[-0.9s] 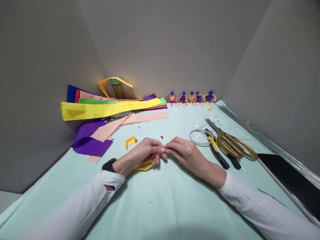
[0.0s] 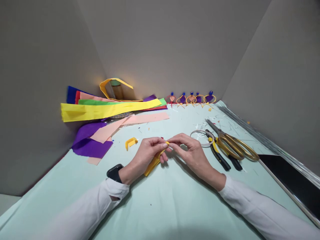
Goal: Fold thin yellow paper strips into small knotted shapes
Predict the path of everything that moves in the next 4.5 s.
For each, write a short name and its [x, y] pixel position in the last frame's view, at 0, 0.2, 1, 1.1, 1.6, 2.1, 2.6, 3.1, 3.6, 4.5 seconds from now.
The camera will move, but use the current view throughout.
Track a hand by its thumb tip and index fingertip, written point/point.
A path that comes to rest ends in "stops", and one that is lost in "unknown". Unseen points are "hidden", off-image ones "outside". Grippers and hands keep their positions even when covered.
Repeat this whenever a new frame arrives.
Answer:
thin yellow paper strip: [154, 163] [155, 163] [160, 162] [159, 162] [161, 163] [162, 162] [163, 161] [162, 162] [163, 162] [153, 157]

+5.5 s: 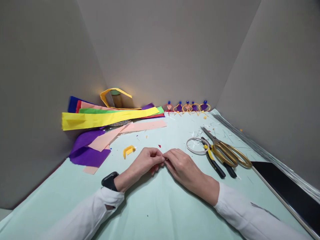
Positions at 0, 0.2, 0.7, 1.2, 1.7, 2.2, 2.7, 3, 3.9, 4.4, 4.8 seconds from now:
thin yellow paper strip: hidden hidden [161, 150] [159, 152] [159, 152] [159, 153] [160, 154] [159, 154] [158, 154] [160, 153] [170, 150]
left hand: [166, 158]/[164, 162] [166, 157]/[163, 161] [160, 158]/[162, 159] [174, 164]/[174, 169] [170, 162]/[173, 164] [174, 161]/[175, 164] [175, 161]/[176, 164] [172, 157]/[174, 159] [170, 158]/[174, 160] [172, 157]/[177, 159] [174, 148]/[175, 153]
right hand: [166, 160]/[163, 163] [166, 160]/[162, 162] [172, 158]/[163, 153] [158, 192]/[140, 186] [157, 191]/[140, 188] [157, 187]/[142, 177] [165, 186]/[148, 173] [176, 152]/[166, 145] [175, 158]/[167, 153] [178, 157]/[170, 154] [173, 155]/[169, 145]

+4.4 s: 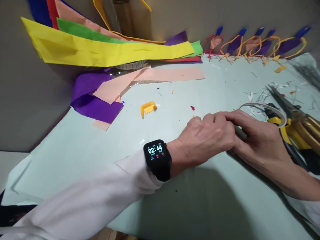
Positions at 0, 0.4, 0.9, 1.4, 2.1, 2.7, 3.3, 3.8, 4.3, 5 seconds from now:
thin yellow paper strip: [194, 117] [223, 116] [240, 118] [189, 119] [231, 115] [212, 117] [226, 112] [220, 111] [210, 112] [229, 112]
left hand: [218, 127]/[220, 129] [234, 114]/[233, 123] [234, 117]/[239, 119] [228, 127]/[245, 123] [236, 114]/[226, 120] [228, 118]/[220, 126] [247, 113]/[228, 122] [236, 113]/[222, 121] [237, 119]/[218, 123] [237, 112]/[223, 119]
right hand: [228, 128]/[214, 121] [228, 125]/[227, 107] [226, 129]/[248, 111] unknown

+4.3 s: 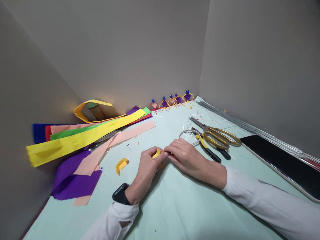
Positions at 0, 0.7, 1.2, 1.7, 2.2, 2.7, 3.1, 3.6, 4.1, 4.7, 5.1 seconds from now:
thin yellow paper strip: [157, 153] [164, 150] [157, 154] [164, 150] [158, 153] [157, 154] [162, 151] [158, 153] [158, 155] [163, 151] [158, 155]
right hand: [167, 155]/[165, 155] [167, 150]/[165, 151] [168, 154]/[165, 154] [166, 152]/[163, 148] [168, 152]/[166, 153] [168, 153]/[165, 153] [166, 150]/[165, 151] [168, 153]/[166, 153] [170, 153]/[169, 155] [167, 152]/[165, 152] [168, 152]/[168, 153]

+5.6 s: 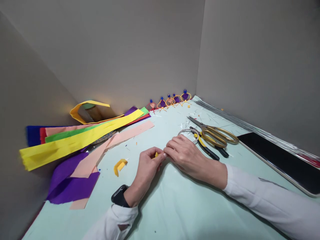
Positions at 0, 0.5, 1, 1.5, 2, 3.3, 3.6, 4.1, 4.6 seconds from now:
thin yellow paper strip: [157, 155] [161, 151] [164, 149] [163, 153] [163, 150] [157, 142] [153, 150] [160, 168] [156, 173]
left hand: [168, 153]/[165, 158] [165, 149]/[163, 154] [165, 149]/[164, 153] [167, 150]/[165, 158] [165, 150]/[163, 155] [137, 151]/[140, 151] [129, 156]/[132, 158] [169, 155]/[170, 159] [163, 157]/[165, 161]
right hand: [168, 153]/[169, 156] [164, 152]/[163, 151] [165, 151]/[164, 151] [168, 154]/[165, 155] [165, 153]/[161, 149] [174, 132]/[176, 130] [172, 134]/[174, 133] [164, 153]/[164, 152] [164, 156]/[160, 157]

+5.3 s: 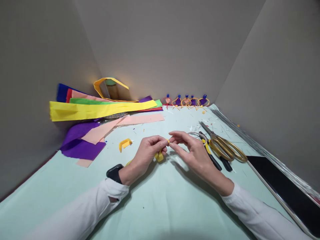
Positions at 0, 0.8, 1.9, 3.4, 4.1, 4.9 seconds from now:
thin yellow paper strip: [160, 157] [165, 155] [161, 159] [150, 163] [130, 157] [169, 148]
left hand: [171, 141]/[169, 147] [172, 145]/[169, 154] [171, 146]/[167, 151] [172, 146]/[167, 151] [172, 149]/[168, 153] [169, 147]/[166, 151]
right hand: [171, 144]/[167, 137] [174, 143]/[169, 143] [171, 146]/[169, 146] [169, 148]/[167, 146] [171, 150]/[169, 152] [170, 148]/[167, 147]

